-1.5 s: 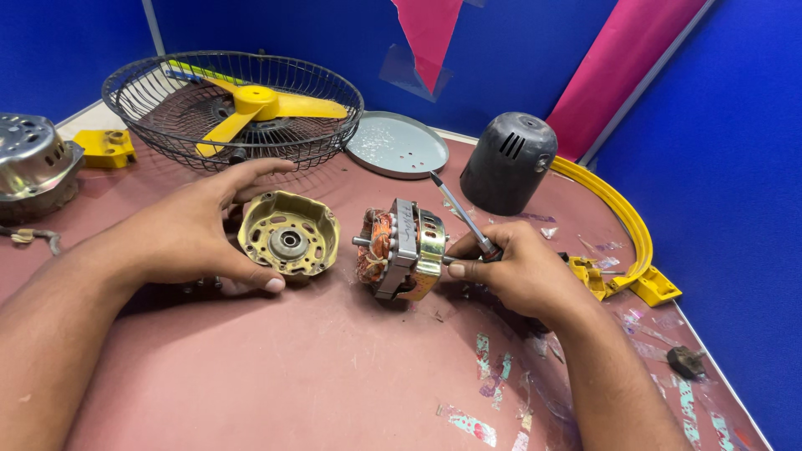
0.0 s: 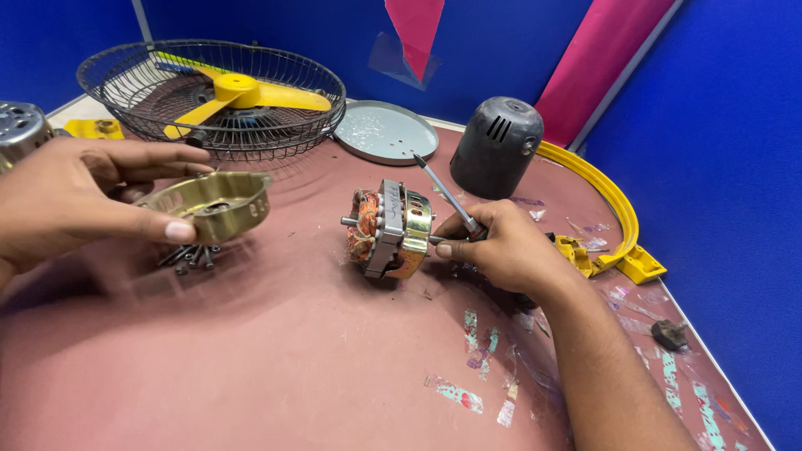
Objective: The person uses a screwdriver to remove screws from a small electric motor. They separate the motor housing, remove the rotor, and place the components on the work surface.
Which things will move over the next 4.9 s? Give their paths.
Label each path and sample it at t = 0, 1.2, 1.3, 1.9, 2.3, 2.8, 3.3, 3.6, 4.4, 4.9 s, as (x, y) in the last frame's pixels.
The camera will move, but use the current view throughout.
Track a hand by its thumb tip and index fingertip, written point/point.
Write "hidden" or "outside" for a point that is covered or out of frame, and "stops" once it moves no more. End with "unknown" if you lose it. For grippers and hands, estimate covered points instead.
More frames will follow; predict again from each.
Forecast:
dull brass motor end cover: (208, 207) (268, 214) stops
red and black screwdriver: (477, 232) (477, 231) (477, 232) (477, 231) (476, 231) (473, 230) (473, 231) (474, 230) (475, 230) (497, 216)
silver screw: hidden hidden hidden (205, 183) (219, 188) (219, 192) (221, 194) (228, 198) stops
silver screw: hidden hidden hidden (156, 251) (156, 251) (156, 251) (156, 251) (156, 251) (155, 252) (208, 182)
left hand: (191, 231)/(210, 158) (213, 278)/(212, 261) (215, 277)/(211, 258) (194, 171)/(192, 170) (208, 169)/(207, 158) (210, 173)/(207, 166) (212, 181)/(206, 171) (191, 159)/(190, 158) (157, 247)/(141, 220) (189, 170)/(174, 122)
right hand: (438, 252)/(436, 243) (438, 253)/(436, 243) (438, 253)/(436, 243) (437, 254)/(435, 245) (437, 254)/(435, 244) (435, 255)/(435, 243) (437, 256)/(435, 243) (437, 254)/(435, 244) (440, 254)/(436, 244) (449, 228)/(454, 213)

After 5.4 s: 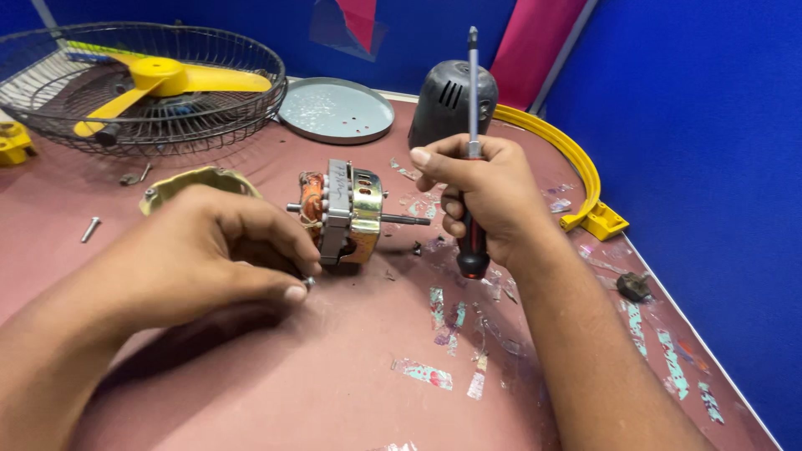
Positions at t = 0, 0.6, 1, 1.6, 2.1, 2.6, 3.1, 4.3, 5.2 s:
stator with copper windings: (327, 210) (327, 210) (326, 208) (318, 196) (323, 175) (326, 172) (320, 179) stops
shiny gold motor end cover: (365, 215) (368, 209) (366, 213) (415, 199) (442, 193) (445, 195) (438, 196) (415, 193) (302, 145)
silver rotor with shaft: (343, 214) (343, 214) (346, 219) (385, 204) (412, 195) (417, 191) (409, 193) (380, 199) (312, 144)
red and black screwdriver: (474, 163) (424, 205) (405, 211) (454, 194) (479, 189) (475, 195) (465, 195) (454, 191) (456, 213)
silver screw: (307, 283) (288, 271) stops
left hand: (293, 294)/(310, 265) (330, 271)/(317, 125) (325, 263)/(337, 167) (320, 247)/(313, 142) (322, 212)/(312, 134) (254, 137)/(241, 102) (330, 173)/(315, 148) (365, 187)/(352, 191) (276, 144)/(310, 144)
right hand: (414, 156)/(424, 165) (362, 260)/(365, 161) (355, 269)/(355, 172) (402, 252)/(403, 161) (425, 239)/(431, 161) (431, 243)/(427, 168) (422, 243)/(419, 169) (410, 251)/(397, 137) (430, 196)/(438, 183)

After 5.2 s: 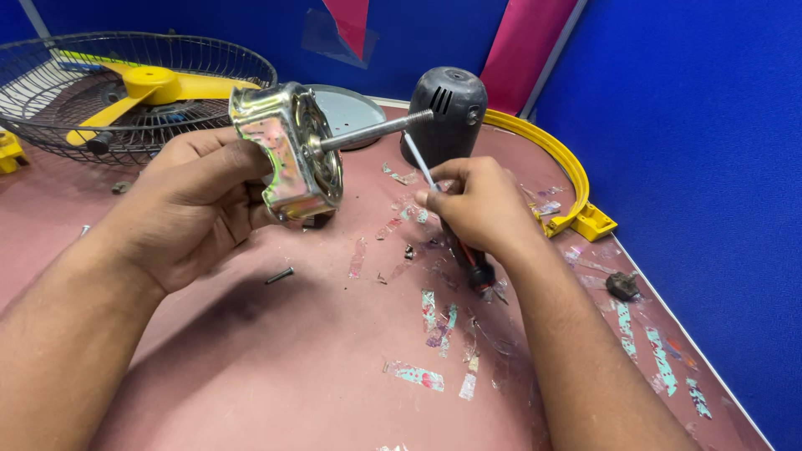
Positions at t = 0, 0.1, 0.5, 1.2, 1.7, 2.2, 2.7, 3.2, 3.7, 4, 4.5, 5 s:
shiny gold motor end cover: (291, 150) (290, 151) (292, 154) (312, 152) (414, 117) (365, 238) (412, 191) (376, 211) stops
silver rotor with shaft: (301, 149) (300, 148) (297, 153) (308, 169) (212, 131) (130, 73) (121, 70) (176, 98) (233, 124) (234, 119) (236, 125) (226, 124)
red and black screwdriver: (447, 215) (443, 227) (421, 239) (436, 234) (454, 228) stops
silver screw: (279, 276) (279, 276) (279, 276) (279, 276) (279, 276) (279, 276) (279, 276) (279, 276) (279, 276) (290, 273) (307, 269) (295, 275)
left hand: (265, 149)/(300, 150) (264, 148)/(299, 147) (270, 150)/(304, 151) (296, 159)/(326, 165) (200, 113)/(223, 131) (68, 48)/(143, 85) (53, 45)/(136, 82) (136, 61)/(189, 97) (201, 73)/(258, 122) (195, 79)/(262, 118) (196, 74)/(277, 109) (194, 74)/(268, 111)
right hand: (421, 199)/(430, 186) (416, 218)/(427, 198) (391, 233)/(418, 204) (319, 204)/(355, 105) (409, 151)/(426, 72) (371, 284)/(362, 178) (404, 235)/(414, 156) (370, 237)/(387, 164) (292, 284)/(268, 268) (298, 281)/(277, 277) (322, 277)/(296, 263) (302, 272)/(300, 261)

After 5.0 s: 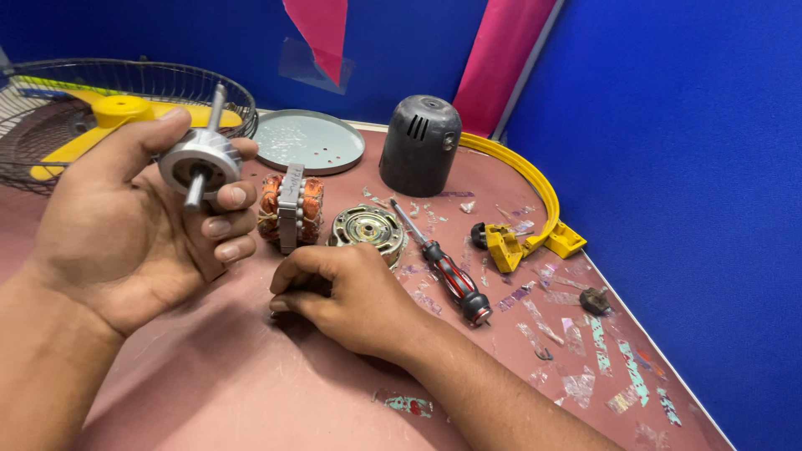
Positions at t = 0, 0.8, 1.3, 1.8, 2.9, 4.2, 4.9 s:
silver rotor with shaft: (202, 163) (227, 158) (197, 130) (233, 196) (185, 318) (195, 299) (195, 299)
silver screw: (276, 309) (282, 274) (284, 237) (321, 215) (385, 188) (385, 222) (385, 225)
left hand: (168, 116)/(244, 149) (191, 123)/(244, 145) (124, 92)/(219, 136) (250, 211)/(248, 216) (200, 363)/(186, 286) (119, 274)/(101, 262) (116, 280)/(100, 268)
right hand: (282, 304)/(280, 292) (294, 272)/(291, 251) (298, 238)/(309, 229) (337, 205)/(349, 190) (404, 185)/(408, 171) (397, 223)/(388, 211) (400, 222)/(387, 215)

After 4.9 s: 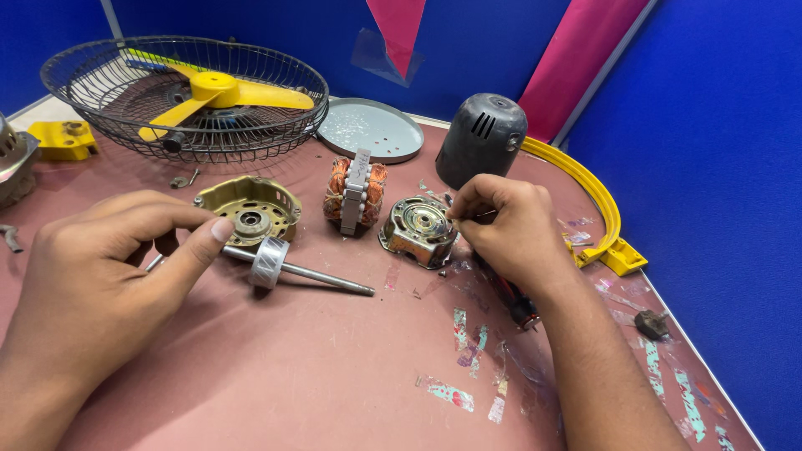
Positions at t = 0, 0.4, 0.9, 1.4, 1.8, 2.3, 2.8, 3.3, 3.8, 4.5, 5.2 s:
shiny gold motor end cover: (420, 229) (420, 229) (420, 229) (420, 229) (420, 229) (424, 238) (456, 235) (439, 230) (467, 230) (345, 149) (362, 172)
red and black screwdriver: (497, 276) (497, 276) (497, 276) (497, 276) (497, 276) (497, 276) (497, 276) (497, 276) (497, 276) (497, 276) (516, 241)
silver screw: (451, 219) (448, 230) (441, 231) (454, 207) (455, 219) (460, 221) (464, 223) hidden hidden (377, 172) (402, 191)
left hand: (219, 233)/(205, 220) (220, 229)/(207, 218) (220, 229)/(207, 217) (219, 232)/(207, 222) (220, 232)/(207, 222) (271, 229)/(257, 217) (443, 250)/(437, 223) (449, 271)/(438, 239) (464, 262)/(437, 184) (362, 176)/(299, 79) (379, 207)/(333, 120)
right hand: (466, 218)/(454, 209) (462, 221)/(457, 210) (447, 223)/(453, 214) (462, 214)/(456, 204) (464, 227)/(457, 216) (489, 216)/(477, 208) (477, 215)/(482, 204) (521, 192)/(515, 181) (513, 190)/(511, 183) (423, 285)/(417, 239) (437, 243)/(422, 235)

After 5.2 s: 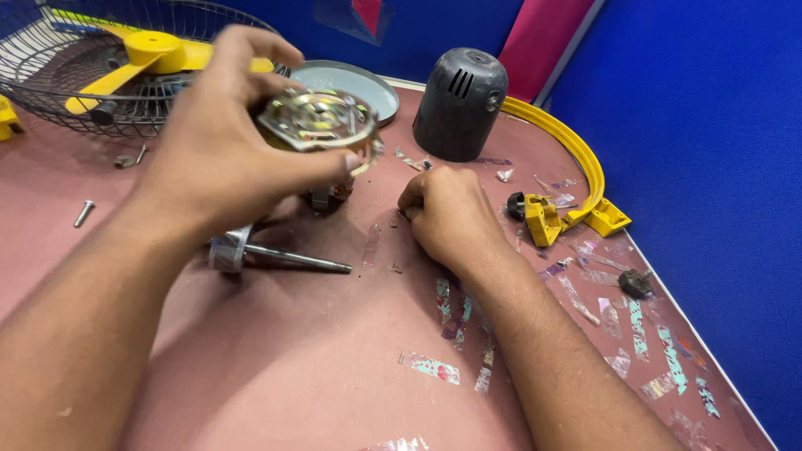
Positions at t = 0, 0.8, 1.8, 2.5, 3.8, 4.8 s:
shiny gold motor end cover: (320, 124) (375, 232) (360, 242) stops
red and black screwdriver: (493, 195) (515, 154) (538, 181) (539, 187) stops
silver screw: (373, 150) (410, 264) (401, 251) (401, 262) stops
left hand: (348, 169)/(289, 69) (386, 279)/(364, 194) (368, 286)/(373, 240) (372, 290)/(381, 240) stops
right hand: (418, 209)/(402, 201) (530, 183)/(550, 158) (622, 140)/(605, 120) (645, 129)/(673, 76) (654, 152)/(674, 90) (637, 151)/(685, 83)

